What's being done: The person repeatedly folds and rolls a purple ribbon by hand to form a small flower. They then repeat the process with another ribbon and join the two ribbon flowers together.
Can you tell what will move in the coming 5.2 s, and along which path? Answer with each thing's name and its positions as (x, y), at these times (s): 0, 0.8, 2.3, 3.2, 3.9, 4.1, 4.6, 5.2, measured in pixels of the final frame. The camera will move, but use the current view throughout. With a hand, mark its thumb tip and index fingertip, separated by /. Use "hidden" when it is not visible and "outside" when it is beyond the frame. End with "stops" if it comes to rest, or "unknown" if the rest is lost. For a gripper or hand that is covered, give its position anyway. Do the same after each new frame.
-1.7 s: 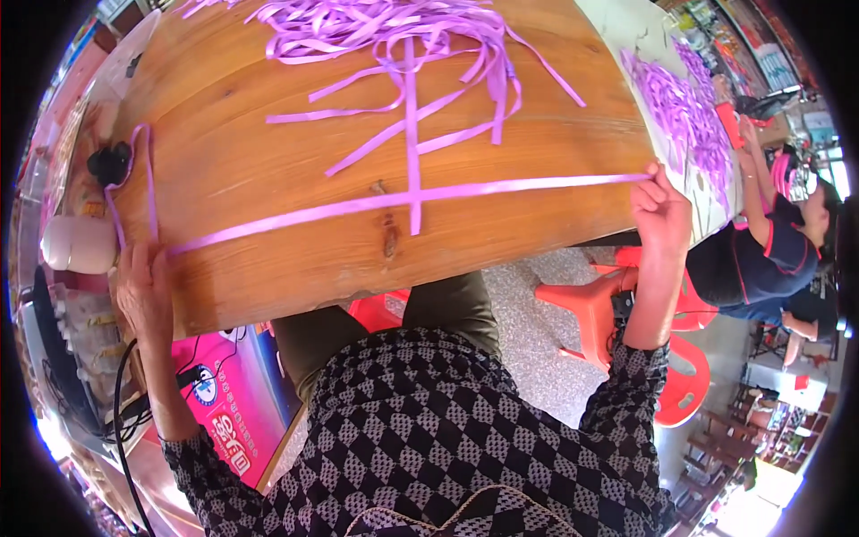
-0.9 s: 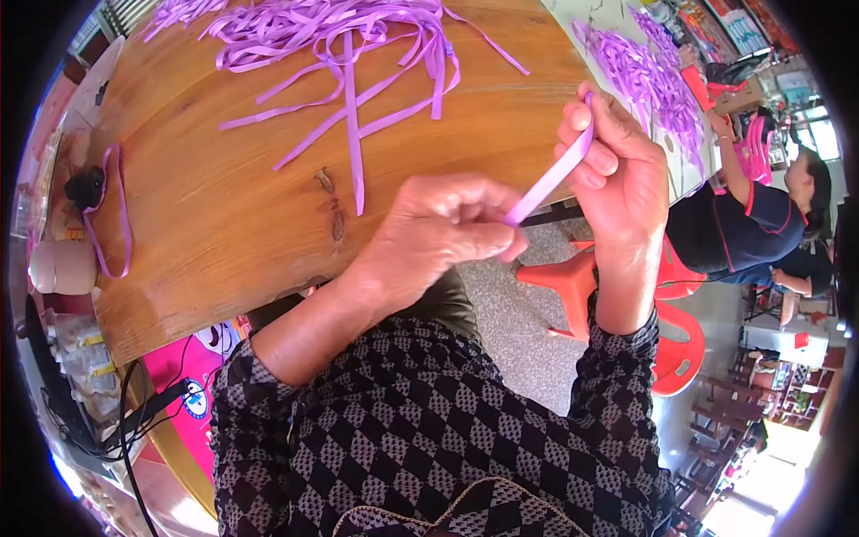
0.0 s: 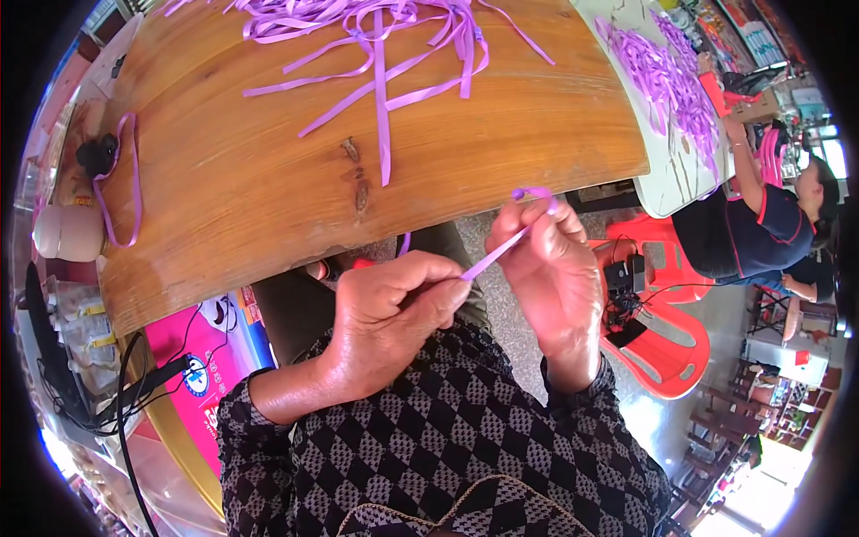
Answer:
purple ribbon with clasp ends: (494, 255) (433, 249) (311, 277) (305, 261) (287, 267) (274, 266) (322, 268) (326, 272)
left hand: (466, 292)/(465, 284) (267, 336)/(267, 336) (291, 276)/(288, 262) (309, 276)/(313, 259) (306, 274)/(311, 264) (286, 272)/(294, 268) (309, 290)/(309, 285) (307, 288)/(306, 279)
right hand: (547, 225)/(529, 216) (676, 139)/(664, 130) (320, 314)/(320, 293) (319, 310)/(311, 289) (315, 316)/(312, 297) (325, 304)/(321, 284) (344, 272)/(341, 260) (345, 279)/(346, 255)

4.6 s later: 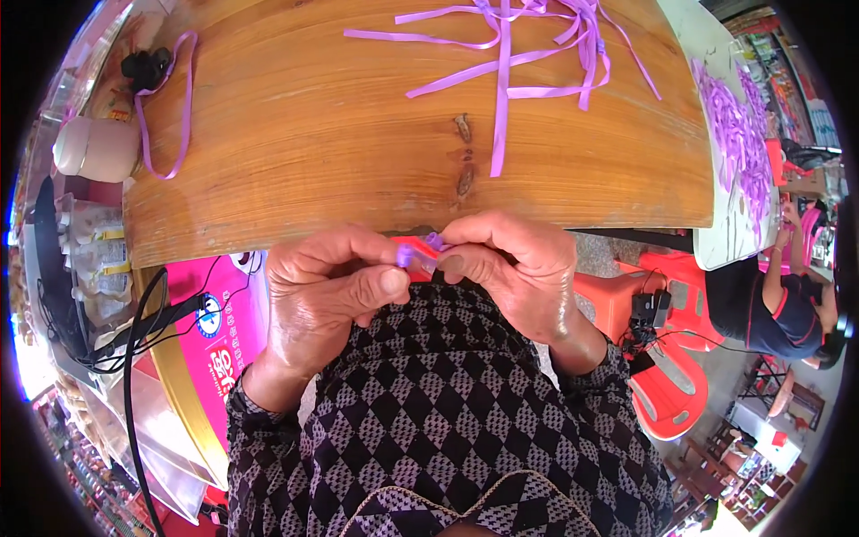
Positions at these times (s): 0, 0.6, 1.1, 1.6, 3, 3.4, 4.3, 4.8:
purple ribbon with clasp ends: (419, 250) (423, 256) (424, 270) (422, 275) (422, 265) (424, 265) (431, 274) (427, 268)
left hand: (404, 272)/(396, 264) (398, 269)/(395, 257) (405, 281)/(405, 270) (400, 283)/(402, 272) (408, 275)/(409, 258) (415, 277)/(417, 260) (420, 291)/(417, 266) (424, 282)/(416, 263)
right hand: (442, 260)/(440, 246) (442, 268)/(451, 243) (440, 278)/(440, 259) (435, 285)/(435, 268) (429, 276)/(436, 255) (427, 277)/(440, 254) stops

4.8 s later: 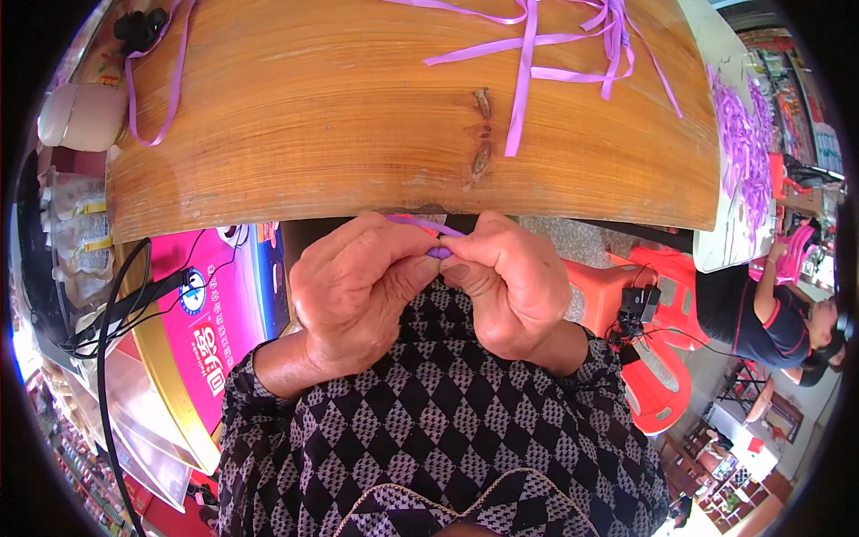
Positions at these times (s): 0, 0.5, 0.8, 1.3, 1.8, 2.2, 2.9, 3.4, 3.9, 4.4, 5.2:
purple ribbon with clasp ends: (439, 251) (434, 259) (429, 251) (429, 239) (431, 246) (432, 242) (428, 232) (430, 248) (434, 263) (433, 225) (437, 250)
left hand: (434, 266)/(427, 245) (430, 275)/(423, 257) (427, 268)/(419, 252) (419, 249)/(422, 232) (421, 253)/(422, 239) (424, 249)/(423, 233) (414, 242)/(416, 227) (420, 255)/(424, 228) (414, 267)/(430, 234) (421, 238)/(425, 218) (417, 262)/(426, 230)
right hand: (439, 267)/(453, 244) (440, 261)/(446, 241) (433, 250)/(442, 241) (441, 241)/(441, 229) (441, 245)/(445, 240) (440, 239)/(447, 235) (444, 233)/(447, 216) (436, 261)/(446, 241) (438, 267)/(454, 249) (449, 222)/(453, 218) (442, 253)/(453, 235)

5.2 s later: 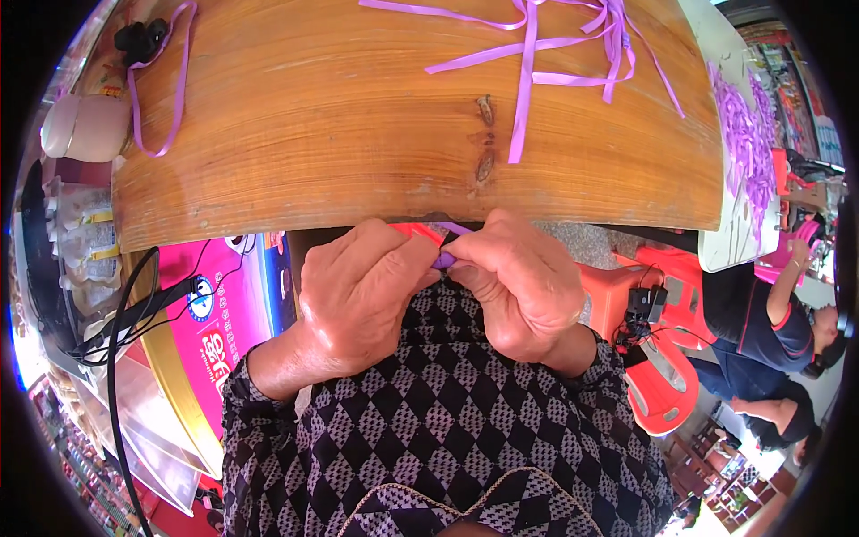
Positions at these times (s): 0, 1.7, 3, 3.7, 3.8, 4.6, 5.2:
purple ribbon with clasp ends: (443, 259) (153, 55) (172, 76) stops
purple satin ribbon: (525, 83) (525, 83) (528, 131) (473, 71) (479, 73) (467, 122) (444, 146)
right hand: (447, 264)/(457, 246) (595, 165)/(590, 134) (625, 107)/(611, 81) (501, 144)/(492, 124) (485, 153)/(474, 133) (498, 114)/(495, 103) (477, 167)/(495, 114)

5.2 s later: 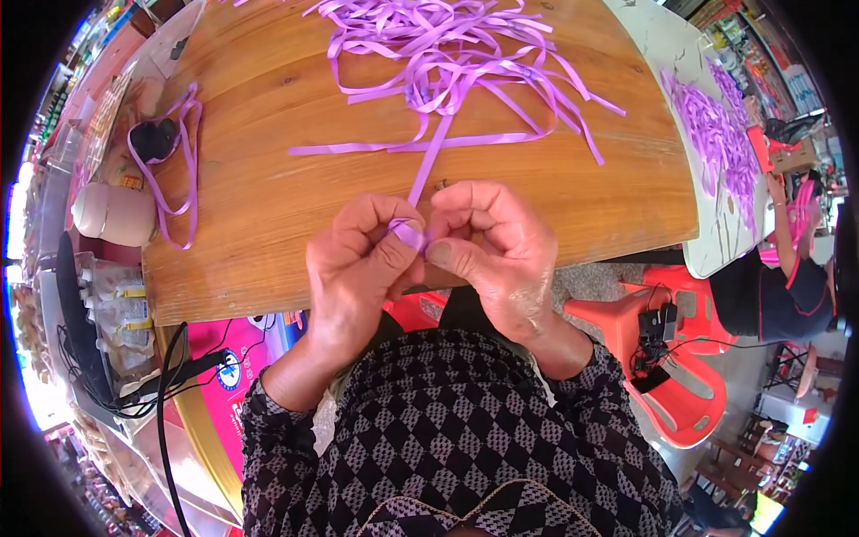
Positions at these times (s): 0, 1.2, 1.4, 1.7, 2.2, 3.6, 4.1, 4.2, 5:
purple satin ribbon: (408, 231) (421, 217) (422, 218) (428, 239) (405, 265) (435, 274) (434, 276) (449, 263) (325, 241)
left hand: (410, 222)/(417, 223) (411, 219)/(423, 232) (413, 222)/(425, 235) (412, 254)/(436, 229) (380, 273)/(382, 206) (436, 284)/(436, 264) (434, 283)/(433, 261) (437, 280)/(433, 259) (417, 281)/(427, 270)
right hand: (431, 245)/(441, 199) (440, 246)/(445, 227) (444, 237)/(448, 230) (455, 237)/(457, 232) (465, 258)/(472, 255) (459, 270)/(448, 249) (460, 277)/(457, 261) (463, 269)/(460, 250) (455, 275)/(451, 260)

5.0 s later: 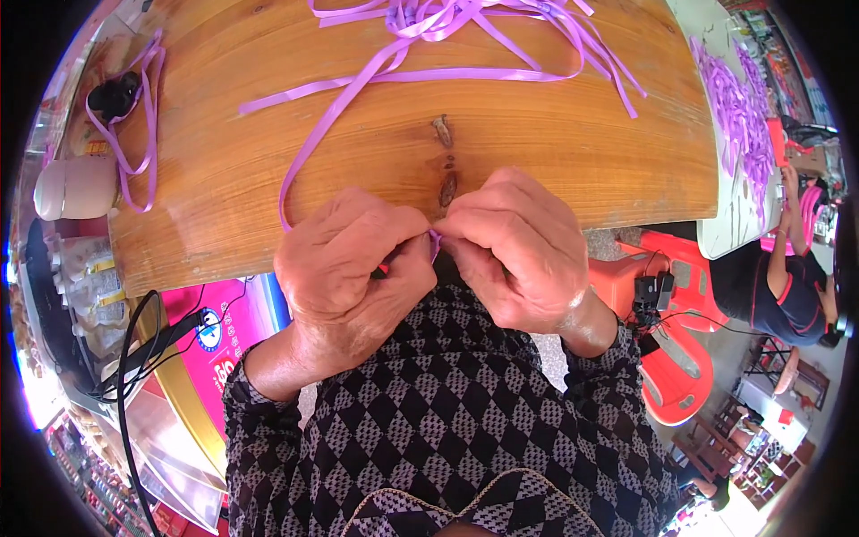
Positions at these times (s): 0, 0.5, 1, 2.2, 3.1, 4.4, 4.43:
purple satin ribbon: (287, 195) (303, 187) (303, 195) (298, 197) (308, 202) (294, 200) (292, 200)
left hand: (405, 242)/(418, 231) (410, 226)/(421, 232) (415, 233)/(422, 229) (400, 237)/(413, 244) (414, 275)/(417, 272) (433, 265)/(430, 258) (432, 264)/(431, 258)
right hand: (452, 235)/(450, 219) (459, 239)/(451, 228) (441, 244)/(441, 219) (441, 249)/(447, 224) (449, 277)/(458, 261) (457, 263)/(460, 247) (458, 261)/(459, 247)

